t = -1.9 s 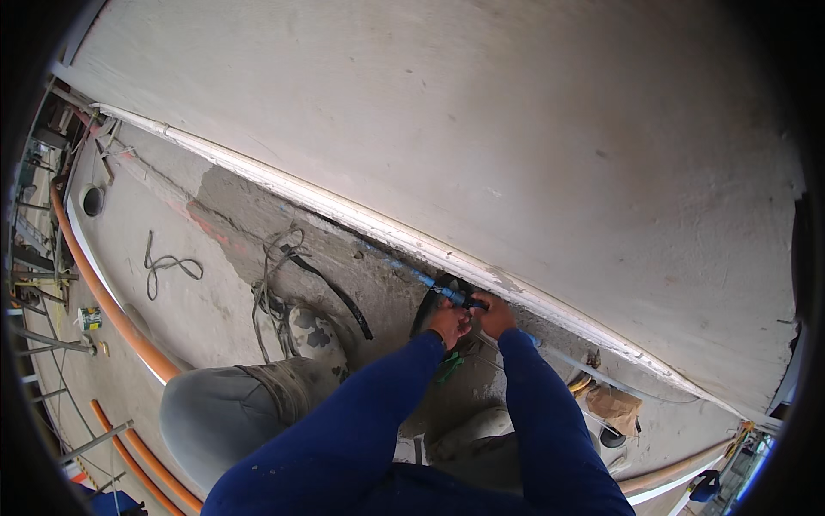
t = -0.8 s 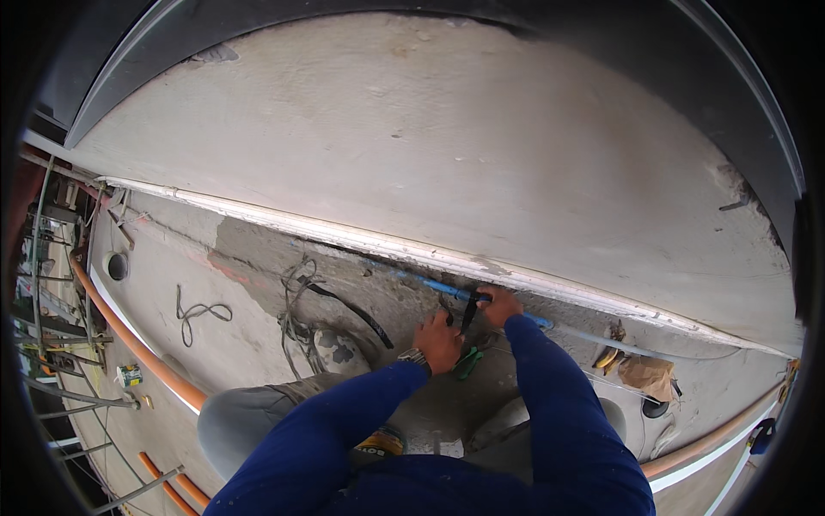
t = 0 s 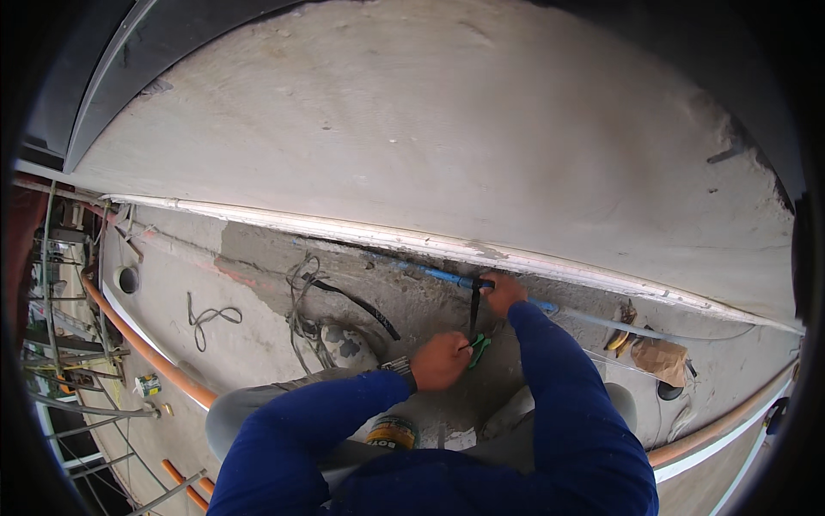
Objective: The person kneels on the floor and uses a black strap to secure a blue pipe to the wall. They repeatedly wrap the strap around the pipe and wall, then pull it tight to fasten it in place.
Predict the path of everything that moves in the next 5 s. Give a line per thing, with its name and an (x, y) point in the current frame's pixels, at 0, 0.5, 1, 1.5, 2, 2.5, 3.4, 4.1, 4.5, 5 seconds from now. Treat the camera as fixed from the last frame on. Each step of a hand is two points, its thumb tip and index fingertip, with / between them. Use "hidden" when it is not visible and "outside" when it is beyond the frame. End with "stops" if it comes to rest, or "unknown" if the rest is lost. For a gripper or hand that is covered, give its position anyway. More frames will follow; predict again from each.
black rubber strap: (474, 310) (473, 300) (464, 320) (460, 330) (459, 332) (457, 332) (452, 327) (486, 281) (489, 281) (464, 273)
left hand: (467, 347)/(459, 353) (470, 324)/(467, 332) (453, 360)/(450, 373) (441, 383)/(441, 395) (439, 391)/(436, 403) (437, 391)/(432, 403) (426, 376)/(426, 387) (473, 257)/(473, 273) (478, 262)/(478, 274) (451, 279)/(445, 263)

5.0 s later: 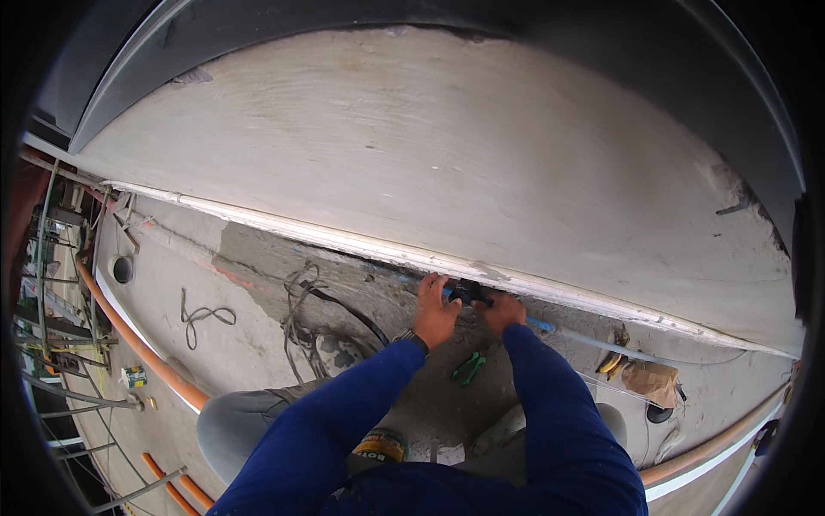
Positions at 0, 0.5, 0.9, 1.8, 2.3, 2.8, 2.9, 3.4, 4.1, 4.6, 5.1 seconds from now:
black rubber strap: (464, 292) (450, 288) (459, 291) (465, 291) (469, 293) (475, 311) (475, 313) (472, 322) (470, 324) (489, 298) (494, 303)
left hand: (452, 297)/(447, 281) (467, 321)/(478, 297) (476, 317)/(482, 295) (473, 322)/(471, 307) (486, 310)/(484, 307) (480, 320)/(477, 333) (475, 324)/(471, 335) (464, 339)/(461, 352) (462, 344)/(457, 354) (478, 292)/(478, 306) (488, 286)/(492, 296)

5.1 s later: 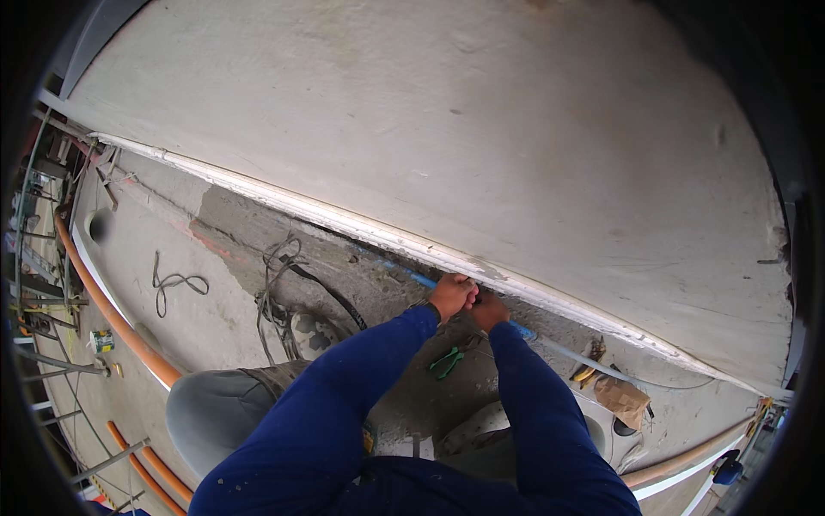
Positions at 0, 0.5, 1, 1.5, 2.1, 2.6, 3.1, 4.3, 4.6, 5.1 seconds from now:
black rubber strap: (476, 298) (468, 296) (455, 298) (452, 319) (458, 319) (463, 309) (473, 288) (428, 274) (432, 276) (469, 297)
left hand: (473, 281)/(476, 292) (461, 297)/(457, 304) (454, 313)/(451, 322) (445, 353)/(440, 357) (458, 358)/(452, 361) (470, 331)/(465, 340) (477, 287)/(479, 298) (419, 294)/(415, 273) (446, 312)/(462, 299) (460, 305)/(464, 293)

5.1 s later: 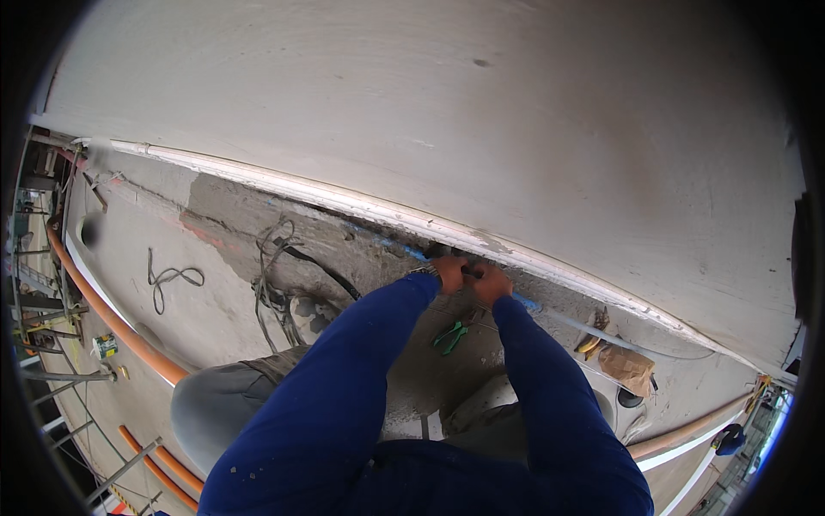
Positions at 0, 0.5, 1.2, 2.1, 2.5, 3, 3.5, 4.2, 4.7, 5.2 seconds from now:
black rubber strap: (470, 271) (470, 270) (472, 269) (464, 290) (460, 291) (459, 293) (459, 294) (457, 290) (463, 271) (458, 278)
left hand: (462, 279)/(465, 267) (459, 283)/(465, 265) (459, 278)/(454, 270) (462, 310)/(455, 319) (457, 323)/(450, 331) (455, 337)/(446, 344) (453, 348)/(445, 353) (449, 329)/(440, 332) (463, 309)/(458, 310) (470, 299)/(461, 317)

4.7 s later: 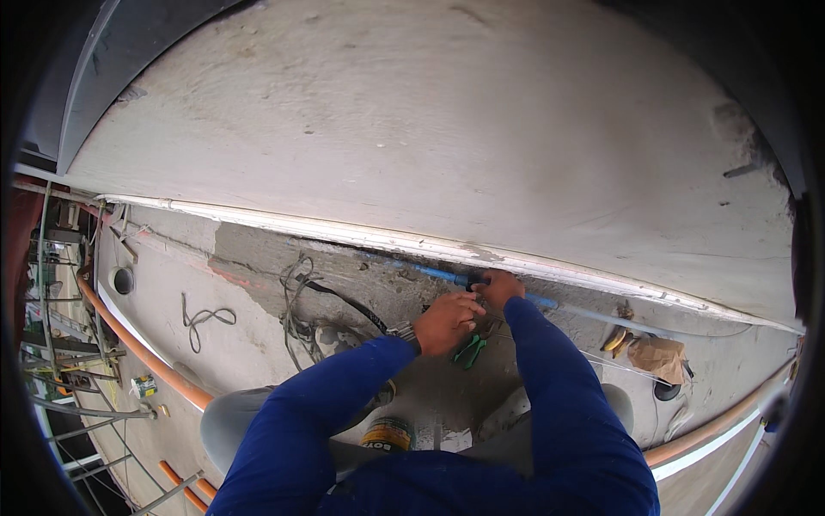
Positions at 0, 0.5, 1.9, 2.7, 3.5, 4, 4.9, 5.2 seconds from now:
black rubber strap: (473, 284) (470, 292) (471, 287) (481, 282) (486, 277) (487, 275) (470, 264) (468, 268)
left hand: (473, 320)/(469, 322) (479, 309)/(473, 328) (504, 307)/(496, 321) (517, 280)/(511, 289) (511, 278)/(511, 282) (512, 280)/(508, 274) (471, 301)/(476, 274) (476, 298)/(485, 275)
right hand: (474, 287)/(486, 277) (474, 286)/(488, 279) (474, 286)/(485, 277) (489, 297)/(491, 293) (496, 292)/(498, 287) (503, 291)/(503, 285) (488, 285)/(501, 278) (486, 284)/(497, 279)

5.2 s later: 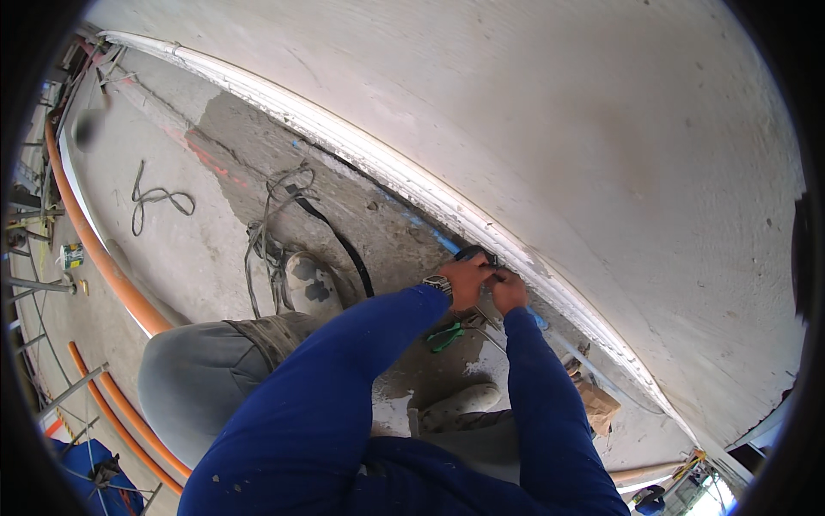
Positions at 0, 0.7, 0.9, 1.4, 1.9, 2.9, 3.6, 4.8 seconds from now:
black rubber strap: (474, 253) (494, 275) (496, 276) (482, 269) (483, 274) (470, 292) (473, 295) (478, 292)
left hand: (474, 287)/(491, 269) (479, 280)/(477, 272) (479, 281)/(477, 272) (456, 284)/(463, 274) (476, 281)/(478, 266) (458, 318)/(456, 317) (460, 335)/(457, 335) (469, 323)/(467, 324)

